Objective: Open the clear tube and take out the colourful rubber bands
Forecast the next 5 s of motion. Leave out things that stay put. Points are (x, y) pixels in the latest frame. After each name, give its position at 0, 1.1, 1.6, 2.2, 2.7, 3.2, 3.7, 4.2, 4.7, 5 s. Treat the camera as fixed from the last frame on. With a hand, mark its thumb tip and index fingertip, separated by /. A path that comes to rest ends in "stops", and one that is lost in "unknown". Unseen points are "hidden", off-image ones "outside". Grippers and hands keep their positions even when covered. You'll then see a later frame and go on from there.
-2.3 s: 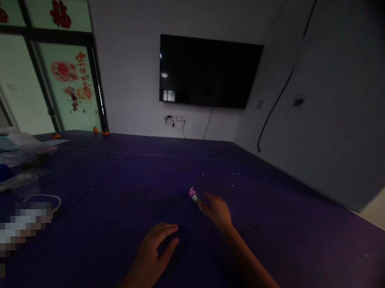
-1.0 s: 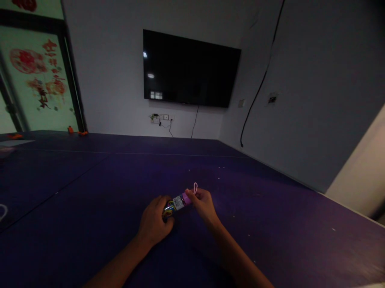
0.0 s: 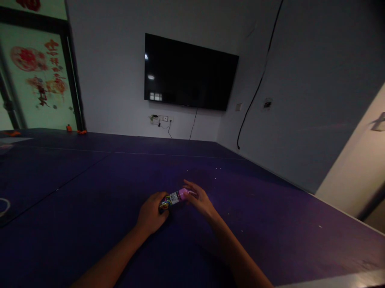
clear plastic tube: (170, 201) (169, 199) (167, 200) (156, 190) (144, 185) (142, 189) (142, 183) (147, 181) stops
pink cap with loop: (183, 194) (184, 195) (184, 197) (197, 194) (202, 195) stops
left hand: (164, 211)/(169, 197) (163, 208)/(169, 199) (161, 210)/(168, 200) (153, 200)/(159, 186) (134, 190)/(140, 180) (134, 190)/(143, 184) (141, 183)/(139, 174) (148, 183)/(146, 177) (148, 184)/(146, 176) (146, 183)/(143, 176)
right hand: (183, 195)/(182, 184) (182, 198)/(181, 186) (183, 204)/(181, 195) (196, 198)/(194, 188) (199, 199)/(199, 189) (146, 197)/(139, 185) (143, 196)/(142, 188) (147, 195)/(147, 188) (146, 193)/(147, 185) (147, 192)/(153, 174)

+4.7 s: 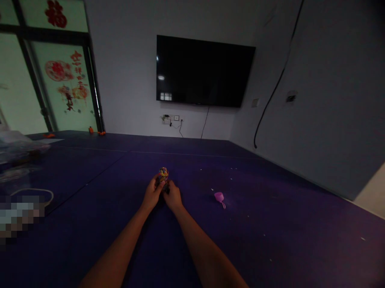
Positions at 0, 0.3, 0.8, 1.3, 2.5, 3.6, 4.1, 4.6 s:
clear plastic tube: (163, 178) (162, 178) (157, 177) (150, 177) (147, 178) (154, 178) (153, 179) (149, 178)
left hand: (165, 182)/(162, 175) (163, 182)/(159, 175) (158, 178)/(154, 173) (148, 175)/(149, 176) (146, 176)/(147, 178) (154, 177)/(154, 180) (153, 176)/(153, 180) (149, 175)/(146, 176)
right hand: (163, 191)/(163, 183) (163, 190)/(169, 173) (174, 188)/(171, 170) (168, 193)/(160, 184) (166, 191)/(162, 190) (162, 186)/(157, 187) (163, 187)/(159, 188) (169, 191)/(163, 185)

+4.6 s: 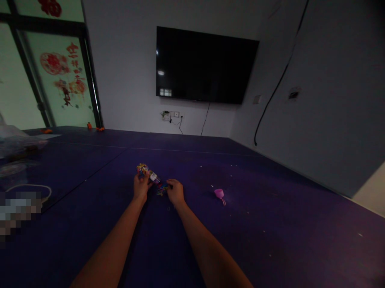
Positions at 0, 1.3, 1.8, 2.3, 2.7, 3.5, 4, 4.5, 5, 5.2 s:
right hand: (170, 187)/(163, 182) (178, 206)/(171, 210) (183, 280)/(180, 268) (186, 254)/(177, 261) (179, 277)/(177, 263) (193, 278)/(184, 275) (167, 191)/(165, 191) (162, 212)/(165, 207) (167, 210)/(164, 214) (165, 211)/(164, 213)

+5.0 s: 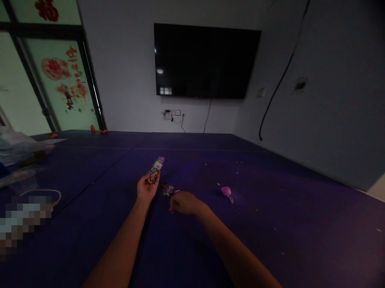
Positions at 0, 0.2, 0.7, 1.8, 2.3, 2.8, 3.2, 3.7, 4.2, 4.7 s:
clear plastic tube: (155, 170) (154, 169) (154, 170) (154, 170) (154, 170) (160, 176) (160, 179) (156, 181) stops
left hand: (151, 175)/(149, 171) (150, 175)/(150, 171) (149, 175)/(148, 170) (149, 175)/(148, 171) (149, 175)/(149, 172) (150, 176)/(150, 176) (152, 176)/(152, 179) (149, 175)/(149, 178) (148, 176)/(147, 179) (146, 177)/(144, 180)
right hand: (174, 209)/(171, 213) (172, 211)/(171, 212) (171, 214)/(173, 210) (173, 199)/(174, 198) (176, 201)/(173, 203) (179, 180)/(174, 173) (174, 189)/(167, 178) (166, 192)/(158, 179) (168, 193)/(161, 182) (171, 188)/(167, 185)

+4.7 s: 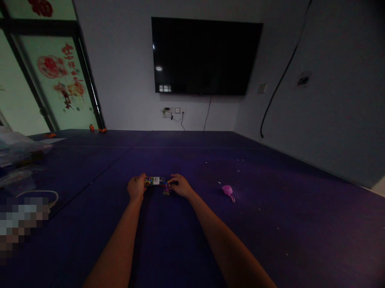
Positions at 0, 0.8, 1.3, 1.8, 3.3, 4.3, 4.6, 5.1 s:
left hand: (145, 176)/(143, 179) (149, 174)/(150, 176) (148, 174)/(149, 177) (146, 174)/(148, 178) (151, 175)/(152, 177) (148, 174)/(149, 178) stops
right hand: (170, 187)/(166, 184) (163, 191)/(157, 179) (162, 194)/(157, 182) (163, 186)/(160, 183) (157, 196)/(156, 183) (159, 187)/(160, 182) (160, 187)/(162, 183) (161, 182)/(162, 184)

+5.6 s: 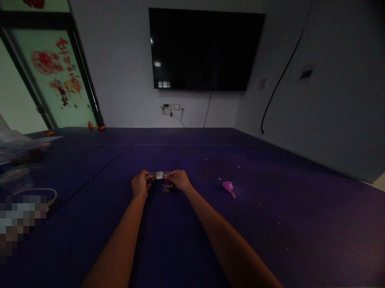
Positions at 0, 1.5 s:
clear plastic tube: (157, 176) (150, 172)
right hand: (162, 178)/(165, 180) (174, 169)/(175, 171)

